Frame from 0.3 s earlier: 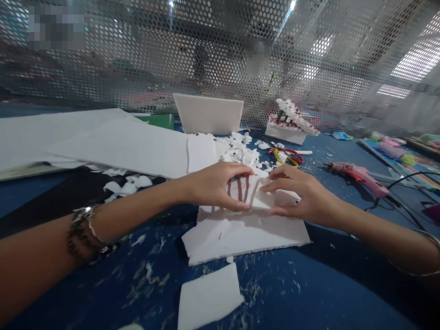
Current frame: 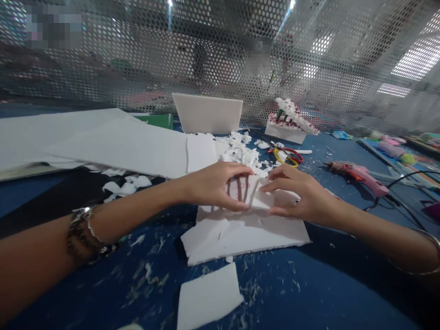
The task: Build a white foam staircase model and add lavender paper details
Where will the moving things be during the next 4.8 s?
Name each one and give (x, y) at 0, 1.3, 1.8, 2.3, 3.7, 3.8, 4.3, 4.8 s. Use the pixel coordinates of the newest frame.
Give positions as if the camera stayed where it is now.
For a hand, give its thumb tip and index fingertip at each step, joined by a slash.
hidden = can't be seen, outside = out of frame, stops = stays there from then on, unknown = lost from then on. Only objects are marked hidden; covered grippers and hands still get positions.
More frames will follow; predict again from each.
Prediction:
white foam staircase model on base: (244, 214) (255, 228) (252, 229) (256, 225) (260, 231) (260, 231) (259, 231) (260, 238)
pink hot glue gun: (356, 174) (356, 174) (356, 174) hidden (321, 182) (318, 183) (315, 184) (314, 182)
left hand: (250, 209)/(256, 178) (261, 212)/(264, 179) (260, 219)/(263, 179) (260, 221)/(260, 176) (271, 228)/(267, 184) (271, 229)/(268, 185) (272, 227)/(267, 185) (274, 234)/(269, 190)
right hand: (269, 213)/(262, 194) (276, 205)/(273, 210) (279, 231)/(267, 186) unknown

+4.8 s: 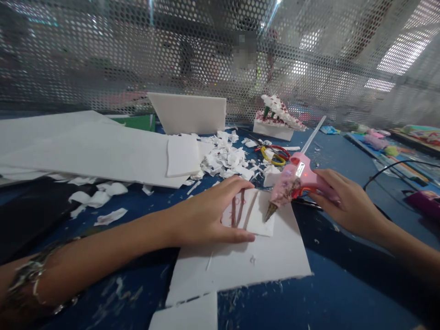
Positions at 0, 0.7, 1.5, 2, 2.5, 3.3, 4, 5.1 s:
pink hot glue gun: (297, 180) (301, 176) (309, 163) (343, 163) (348, 167) stops
small white foam step piece: (271, 176) (271, 176) (271, 176) (271, 176) (278, 180) (254, 177) hidden (286, 199)
left hand: (256, 236)/(254, 190) (255, 233)/(253, 189) (253, 233)/(253, 186) (255, 231)/(252, 186) (247, 243)/(250, 184) (252, 179)/(247, 188) (258, 208)/(259, 172) (269, 213)/(267, 187)
right hand: (310, 193)/(308, 176) (313, 188)/(310, 172) (320, 177)/(320, 168) (348, 167)/(357, 172) (282, 173)/(274, 165) (263, 171)/(263, 154) (299, 186)/(283, 172) (281, 221)/(277, 187)

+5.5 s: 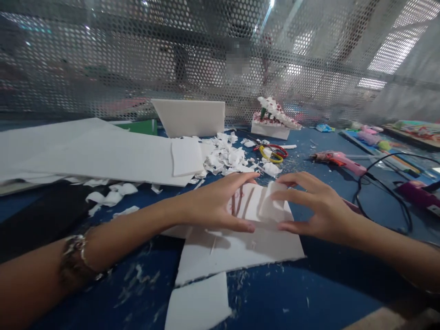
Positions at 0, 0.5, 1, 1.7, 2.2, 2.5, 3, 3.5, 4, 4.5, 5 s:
small white foam step piece: (274, 202) (268, 204) (265, 204) (268, 202) (257, 201) (253, 200) (254, 200) (262, 208) (261, 209) (263, 206) (263, 204)
left hand: (255, 231)/(259, 175) (255, 227)/(259, 185) (255, 224)/(257, 183) (254, 222)/(258, 181) (258, 223)/(260, 182) (257, 227)/(260, 183) (258, 227)/(262, 184) (257, 225)/(260, 186) (258, 225)/(260, 187) (257, 221)/(259, 184) (256, 224)/(261, 182)
right hand: (280, 224)/(273, 201) (276, 228)/(270, 202) (274, 228)/(267, 201) (271, 215)/(264, 203) (259, 216)/(255, 207) (257, 218)/(252, 210) (256, 218)/(256, 216) (259, 206)/(254, 201) (260, 200)/(257, 203) (258, 210)/(252, 197) (276, 227)/(263, 186)

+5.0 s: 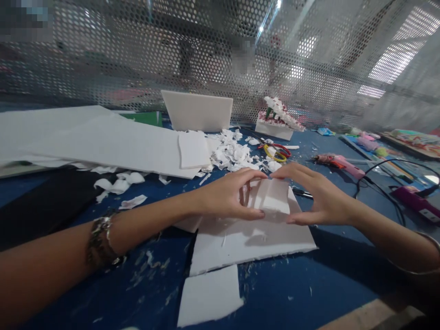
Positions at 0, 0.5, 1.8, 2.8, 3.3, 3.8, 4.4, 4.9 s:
small white foam step piece: (276, 196) (275, 199) (275, 199) (272, 199) (278, 197) (286, 195) (282, 193) (280, 194)
right hand: (283, 221)/(271, 181) (280, 220)/(270, 195) (280, 218)/(271, 196) (266, 208)/(266, 204) (265, 210)/(265, 203) (280, 204)/(275, 195) (280, 202)/(276, 193) (282, 195)/(276, 192)

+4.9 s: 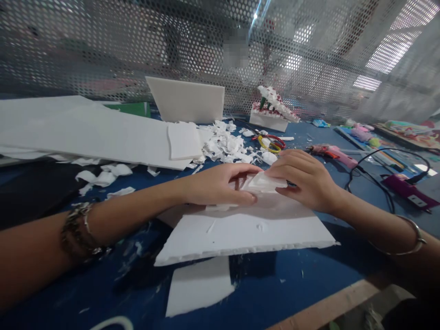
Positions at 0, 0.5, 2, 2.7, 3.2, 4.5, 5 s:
small white foam step piece: (273, 182) (274, 183) (273, 194) (274, 194) (278, 188) stops
left hand: (257, 200)/(264, 173) (257, 201)/(263, 173) (266, 208)/(268, 181) (262, 206)/(267, 176) (262, 203)/(265, 178) (260, 202)/(264, 174) (264, 206)/(264, 167)
right hand: (274, 183)/(268, 180) (278, 178)/(270, 179) (256, 201)/(254, 194) (260, 198)/(255, 192) (264, 194)/(253, 184) (276, 185)/(255, 175) (280, 179)/(262, 178)

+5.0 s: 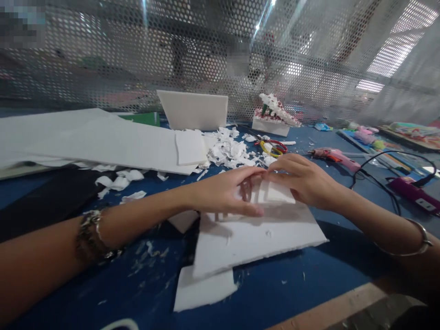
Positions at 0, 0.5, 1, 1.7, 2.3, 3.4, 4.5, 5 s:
flat white foam offcut: (184, 219) (181, 214) (180, 211) (208, 209) (207, 216) (206, 215) (206, 197) (228, 198)
left hand: (265, 208)/(266, 170) (193, 223)/(194, 193) (193, 216)/(200, 194) (203, 209)/(217, 188) (205, 214)/(216, 196) (205, 217)/(212, 201) (215, 189)/(225, 175) (215, 163)/(254, 170)
right hand: (281, 182)/(264, 182) (288, 175)/(267, 162) (310, 161)/(286, 159) (295, 176)/(266, 189) (278, 174)/(252, 188) (242, 202)/(228, 218) (353, 168)/(359, 173) unknown

